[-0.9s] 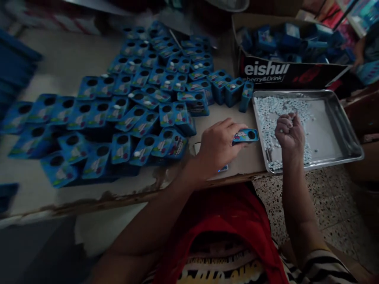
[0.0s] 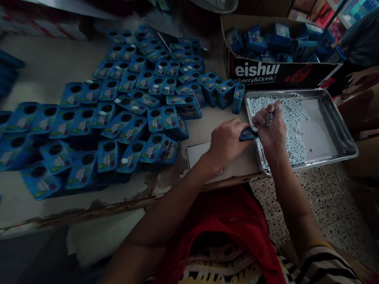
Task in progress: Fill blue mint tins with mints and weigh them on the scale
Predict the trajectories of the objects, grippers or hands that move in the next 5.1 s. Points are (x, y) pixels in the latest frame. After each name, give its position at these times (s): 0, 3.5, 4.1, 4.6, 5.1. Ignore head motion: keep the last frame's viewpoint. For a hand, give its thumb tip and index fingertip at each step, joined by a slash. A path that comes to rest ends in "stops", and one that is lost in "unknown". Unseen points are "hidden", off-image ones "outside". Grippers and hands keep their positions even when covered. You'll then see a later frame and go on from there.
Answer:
blue mint tin: (43, 181) (43, 181) outside (200, 153) (196, 155)
left hand: (249, 140)/(250, 129) outside (31, 216)/outside (205, 160)/(202, 142) (123, 187)/(117, 182)

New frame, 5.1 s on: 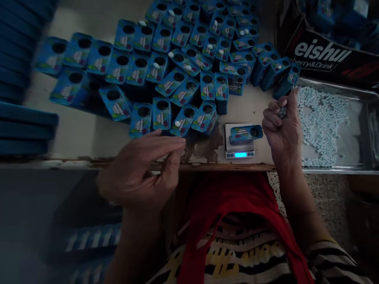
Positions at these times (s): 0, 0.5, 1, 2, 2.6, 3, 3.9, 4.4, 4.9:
blue mint tin: (245, 133) (245, 133) (245, 133) (245, 133) outside outside hidden hidden hidden
blue mint tin: (205, 118) (205, 118) (205, 118) (205, 118) (205, 118) (205, 118) (233, 129) (254, 133) (250, 137)
left hand: (185, 148)/(188, 143) (185, 148)/(191, 140) (213, 150)/(216, 140) (227, 140)/(224, 125) unknown
right hand: (290, 75)/(281, 104) (305, 70)/(285, 112) (296, 70)/(279, 108) (254, 134)/(247, 131) (291, 124)/(292, 143) (228, 132)/(219, 122) (245, 127)/(245, 125) (263, 134)/(264, 133) (266, 148)/(261, 145)

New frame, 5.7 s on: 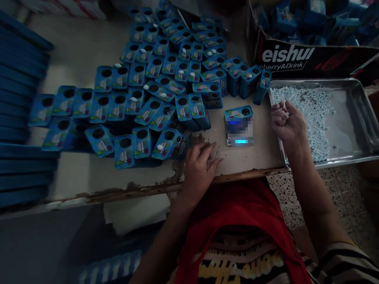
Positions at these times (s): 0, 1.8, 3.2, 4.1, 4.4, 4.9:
blue mint tin: (239, 118) (285, 113) (240, 119) stops
left hand: (219, 156)/(215, 143) (280, 112)/(280, 105) (216, 157)/(207, 144) (216, 147)/(206, 134) (213, 147)/(205, 135) (224, 138)/(216, 122)
right hand: (278, 96)/(282, 104) (286, 113)/(285, 116) (259, 99)/(264, 100) (243, 117)/(243, 115) (279, 91)/(284, 94) (284, 107)/(285, 114)

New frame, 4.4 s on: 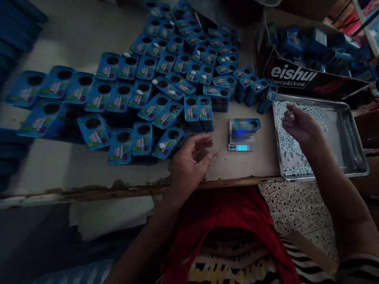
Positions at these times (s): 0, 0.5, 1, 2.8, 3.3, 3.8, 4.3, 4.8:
left hand: (216, 152)/(209, 138) (230, 144)/(225, 128) (248, 135)/(251, 114) unknown
right hand: (284, 107)/(287, 110) (286, 121)/(286, 127) (291, 110)/(288, 117) (264, 130)/(265, 120) (277, 149)/(278, 134) unknown

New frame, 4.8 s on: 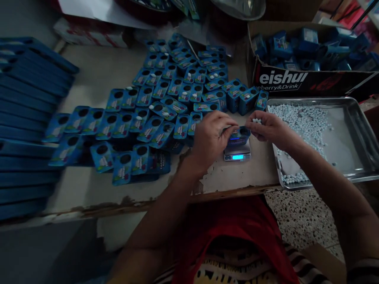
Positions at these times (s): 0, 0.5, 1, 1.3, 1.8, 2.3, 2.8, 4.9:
left hand: (237, 125)/(238, 127) (200, 134)/(201, 135) (203, 138)/(204, 138) (214, 134)/(214, 132) (224, 142)/(218, 124) (225, 145)/(218, 127) (227, 143)/(223, 123) unknown
right hand: (238, 125)/(248, 127) (237, 132)/(240, 132) (289, 119)/(293, 120) (282, 130)/(285, 128) (244, 119)/(254, 124) (241, 129)/(243, 131) (262, 82)/(260, 84) (270, 116)/(274, 117)

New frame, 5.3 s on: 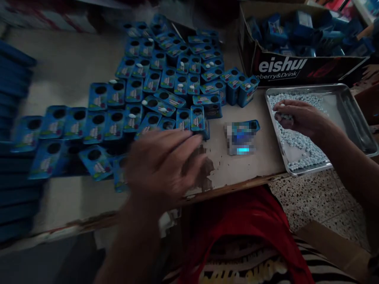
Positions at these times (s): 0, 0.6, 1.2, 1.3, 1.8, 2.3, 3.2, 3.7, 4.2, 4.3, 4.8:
blue mint tin: (245, 129) (245, 129) (245, 129) (245, 129) (245, 129) (245, 129) (255, 134) (261, 129) (249, 130) (244, 129) (241, 132)
left hand: (204, 149)/(199, 132) (236, 140)/(227, 119) (232, 142)/(224, 118) (232, 141)/(223, 118) (227, 138)/(224, 122) (218, 143)/(220, 142) (268, 133)/(269, 123) (259, 135)/(269, 130) (244, 134)/(237, 124) (241, 135)/(232, 125) (233, 140)/(225, 125)
right hand: (270, 108)/(276, 109) (252, 123)/(253, 125) (254, 125)/(245, 123) (256, 126)/(248, 126) (296, 120)/(301, 114) (269, 114)/(272, 116) (285, 117)/(282, 131) (279, 120)/(269, 128) (267, 133)/(267, 128) (269, 131)/(267, 125) (249, 131)/(239, 130)

